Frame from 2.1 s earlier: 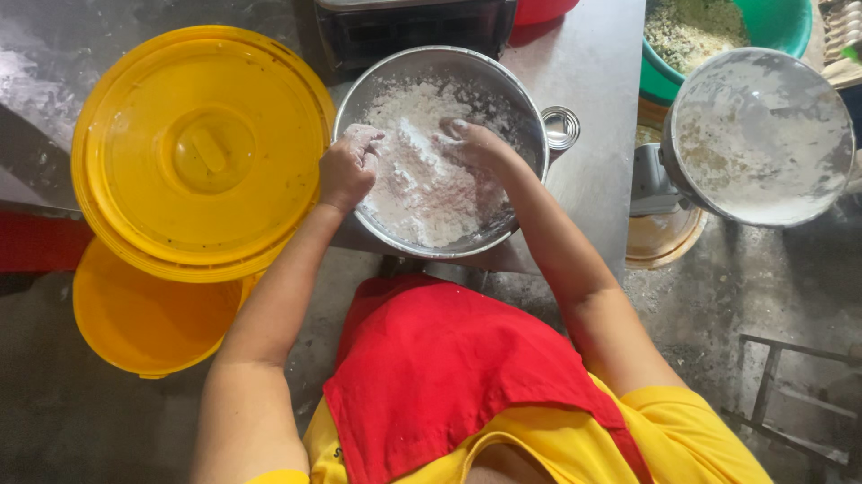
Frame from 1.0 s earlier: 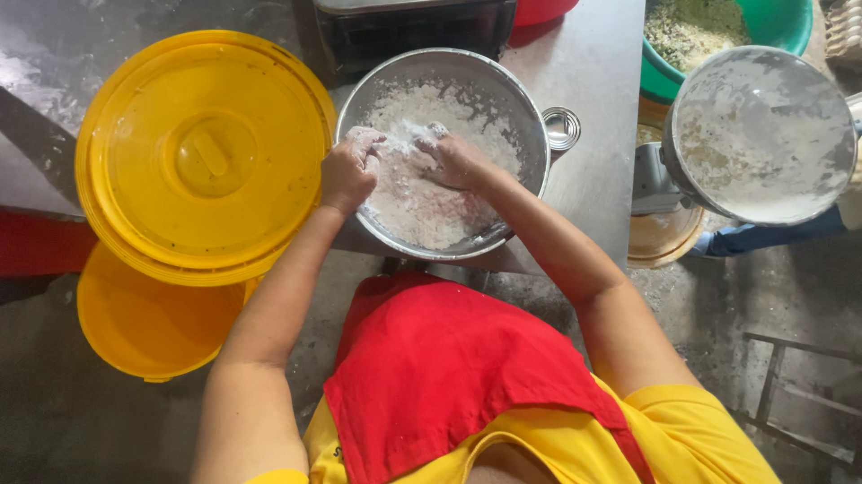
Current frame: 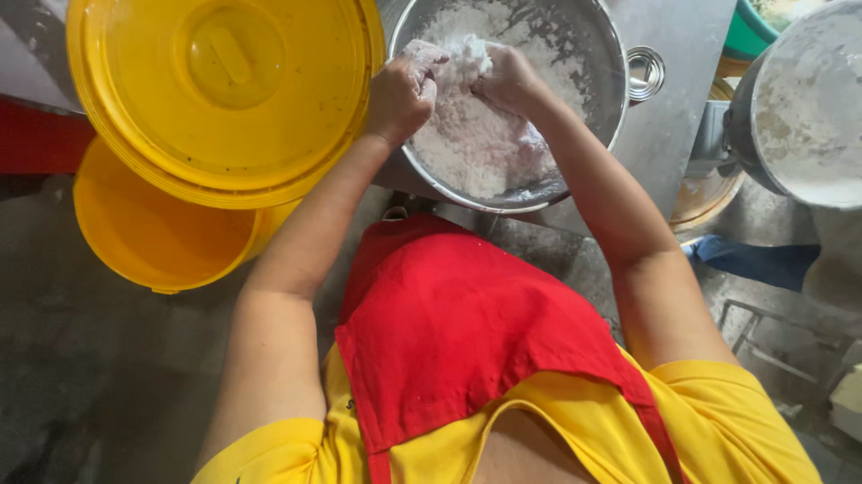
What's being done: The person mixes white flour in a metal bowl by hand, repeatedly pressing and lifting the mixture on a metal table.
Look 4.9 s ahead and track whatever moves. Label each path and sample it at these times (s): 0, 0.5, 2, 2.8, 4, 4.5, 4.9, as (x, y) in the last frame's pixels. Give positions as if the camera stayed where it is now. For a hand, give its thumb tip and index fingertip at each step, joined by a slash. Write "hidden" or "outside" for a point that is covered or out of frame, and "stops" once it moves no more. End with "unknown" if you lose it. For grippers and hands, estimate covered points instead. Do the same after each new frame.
metal mixing bowl with flour: (508, 91) (498, 97) (492, 83) stops
right hand: (461, 77)/(469, 66) (526, 87)/(533, 68) (534, 29)/(529, 24) (568, 45)/(575, 41) (538, 32)/(526, 37) (581, 14)/(570, 21) (503, 66)/(508, 52)

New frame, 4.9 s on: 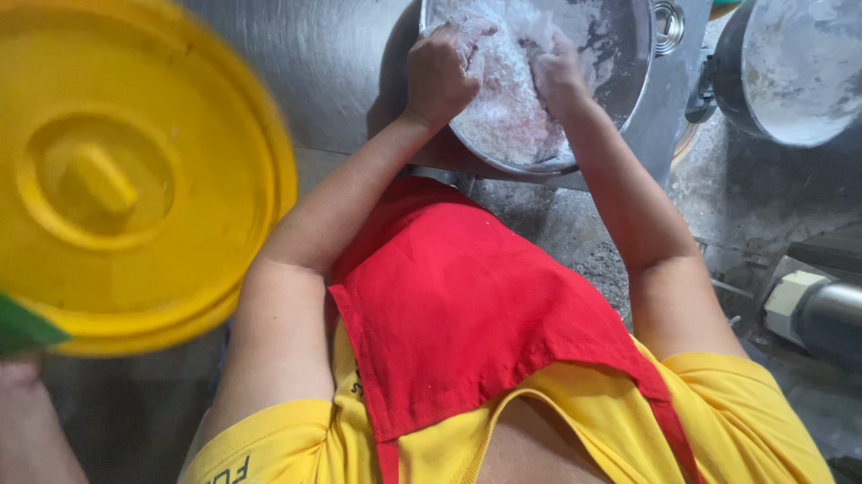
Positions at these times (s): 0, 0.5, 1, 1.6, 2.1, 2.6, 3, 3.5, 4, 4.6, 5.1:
left hand: (476, 54)/(490, 33) (478, 59)/(489, 34) (472, 63)/(483, 37) (468, 65)/(483, 37) (472, 59)/(485, 37) (474, 67)/(489, 38) (478, 57)/(483, 47) (433, 18)/(430, 2) (416, 8)/(405, 7) (418, 17)/outside (422, 24)/(420, 5)
right hand: (527, 42)/(531, 26) outside (579, 2)/(576, 16) (529, 35)/(522, 20) (600, 7)/(582, 15) (541, 42)/(534, 50) outside (535, 113)/(545, 91) (563, 12)/(556, 26) outside/(529, 21) (545, 55)/(535, 22)

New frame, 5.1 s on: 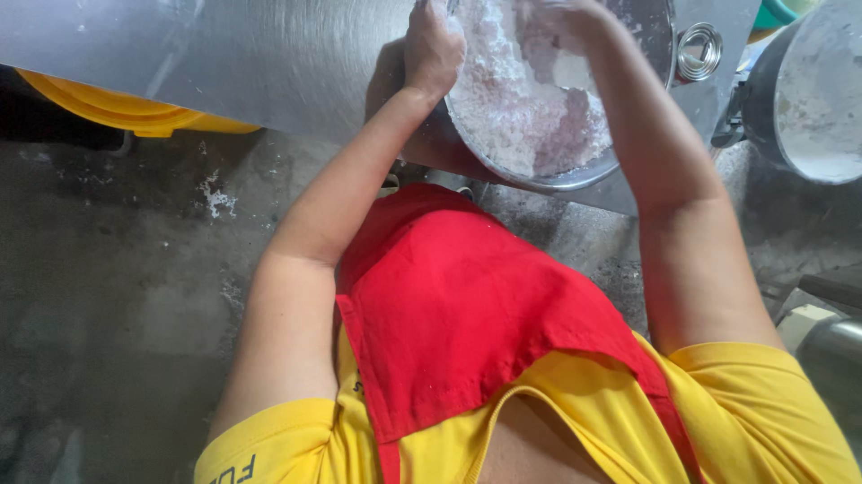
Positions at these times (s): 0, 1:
right hand: (568, 59)/(560, 24) (526, 31)/(531, 22)

